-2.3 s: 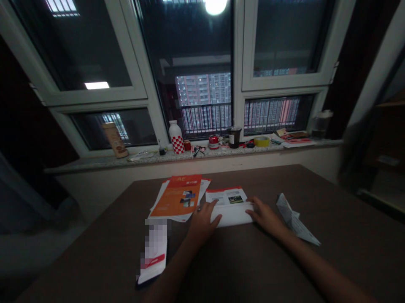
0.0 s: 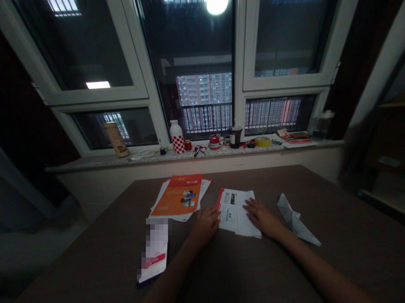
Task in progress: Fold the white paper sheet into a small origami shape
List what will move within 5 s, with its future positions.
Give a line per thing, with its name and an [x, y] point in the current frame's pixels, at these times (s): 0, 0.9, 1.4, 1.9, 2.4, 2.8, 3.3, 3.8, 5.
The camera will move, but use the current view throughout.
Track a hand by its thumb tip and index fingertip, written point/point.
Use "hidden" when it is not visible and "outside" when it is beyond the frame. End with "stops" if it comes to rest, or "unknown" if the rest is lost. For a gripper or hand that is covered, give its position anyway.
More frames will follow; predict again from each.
left hand: [217, 222]/[221, 213] [221, 226]/[224, 215] [223, 227]/[224, 217] [224, 227]/[223, 216] [222, 226]/[223, 216] [223, 227]/[222, 216] [222, 222]/[222, 217] stops
right hand: [248, 215]/[243, 207] [243, 220]/[237, 207] [240, 223]/[234, 207] [238, 224]/[232, 208] [235, 223]/[231, 209] [236, 219]/[233, 207] [234, 221]/[231, 209] [235, 226]/[231, 211] [235, 226]/[231, 211]

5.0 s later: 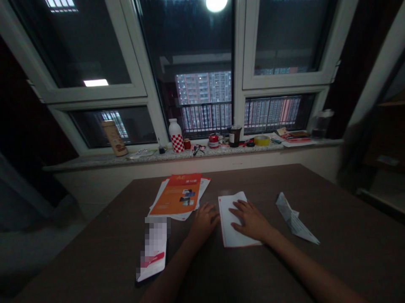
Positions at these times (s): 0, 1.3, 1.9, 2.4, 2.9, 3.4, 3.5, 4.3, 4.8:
right hand: [233, 226]/[229, 210] [232, 225]/[230, 209] [232, 224]/[228, 210] [231, 224]/[227, 212] [231, 224]/[227, 211] [232, 224]/[229, 209] [236, 218]/[233, 208] [253, 210]/[246, 210] [255, 214]/[244, 211]

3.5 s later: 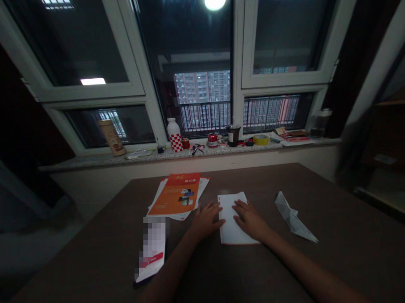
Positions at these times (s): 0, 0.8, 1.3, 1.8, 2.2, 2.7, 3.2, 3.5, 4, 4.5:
white paper sheet with red edge: [235, 218] [236, 216] [236, 216] [232, 212] [232, 212] [230, 209] [230, 209] [230, 208] [230, 208] [227, 214]
right hand: [235, 217]/[232, 207] [252, 209]/[245, 209] [254, 213]/[243, 210] [248, 210]/[240, 210] [250, 216]/[241, 212] [249, 213]/[241, 211] [251, 221]/[241, 211] [254, 227]/[240, 212] [255, 231]/[240, 211] [252, 239]/[240, 219]

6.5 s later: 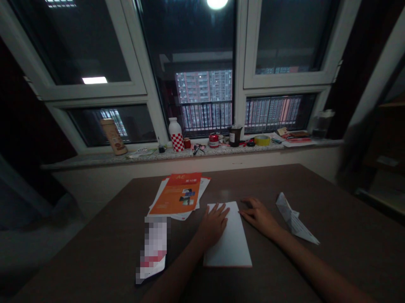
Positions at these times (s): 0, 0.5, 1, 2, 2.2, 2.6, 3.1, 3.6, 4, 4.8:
white paper sheet with red edge: [226, 232] [226, 233] [226, 234] [226, 234] [225, 232] [225, 226] [225, 224] [225, 221] [224, 220] [223, 215]
left hand: [226, 220]/[230, 210] [226, 220]/[230, 210] [227, 220]/[230, 210] [232, 226]/[232, 210] [229, 225]/[232, 217] [234, 231]/[233, 213] [234, 229]/[233, 212] [233, 225]/[231, 209] [231, 226]/[233, 216] [235, 227]/[234, 210]
right hand: [242, 214]/[240, 215] [242, 211]/[238, 204] [242, 213]/[237, 208] [242, 220]/[238, 211] [241, 218]/[237, 211] [240, 213]/[236, 206] [241, 220]/[237, 207] [242, 227]/[238, 210] [242, 226]/[238, 213] [244, 231]/[238, 213]

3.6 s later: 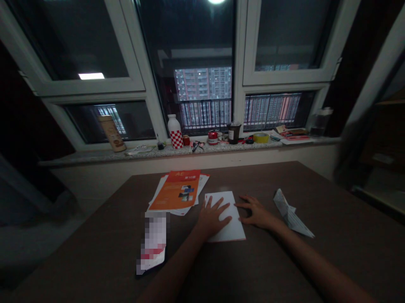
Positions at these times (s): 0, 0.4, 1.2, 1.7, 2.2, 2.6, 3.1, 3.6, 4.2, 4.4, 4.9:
white paper sheet with red edge: [223, 215] [222, 214] [221, 209] [220, 208] [219, 207] [219, 210] [221, 214] [220, 217] [221, 223] [222, 226] [222, 227]
left hand: [231, 219]/[229, 204] [229, 220]/[231, 211] [233, 220]/[231, 204] [231, 218]/[230, 203] [229, 217]/[228, 202] [230, 221]/[229, 205] [233, 229]/[231, 209] [230, 215]/[228, 203] [231, 223]/[231, 208] [231, 225]/[232, 210] unknown
right hand: [240, 221]/[235, 205] [239, 220]/[236, 207] [241, 225]/[236, 208] [243, 231]/[236, 209] [240, 219]/[237, 214] [239, 211]/[236, 210] [239, 208]/[235, 207] [239, 210]/[235, 209] [238, 206]/[235, 205] [239, 205]/[235, 203] [239, 203]/[235, 198]

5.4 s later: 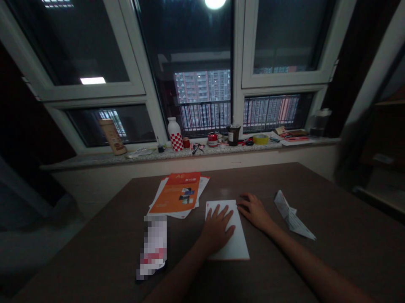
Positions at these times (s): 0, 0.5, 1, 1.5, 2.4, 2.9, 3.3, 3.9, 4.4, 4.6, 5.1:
white paper sheet with red edge: [225, 229] [224, 228] [223, 221] [222, 220] [222, 213] [220, 210] [219, 207] [218, 206] [220, 209] [219, 211] [220, 217]
right hand: [240, 207]/[237, 203] [240, 213]/[237, 205] [240, 217]/[237, 208] [240, 217]/[237, 209] [239, 219]/[236, 209] [239, 221]/[236, 208] [241, 224]/[237, 209] [241, 226]/[237, 210] [241, 217]/[237, 216] [240, 214]/[236, 213] [241, 215]/[235, 213]

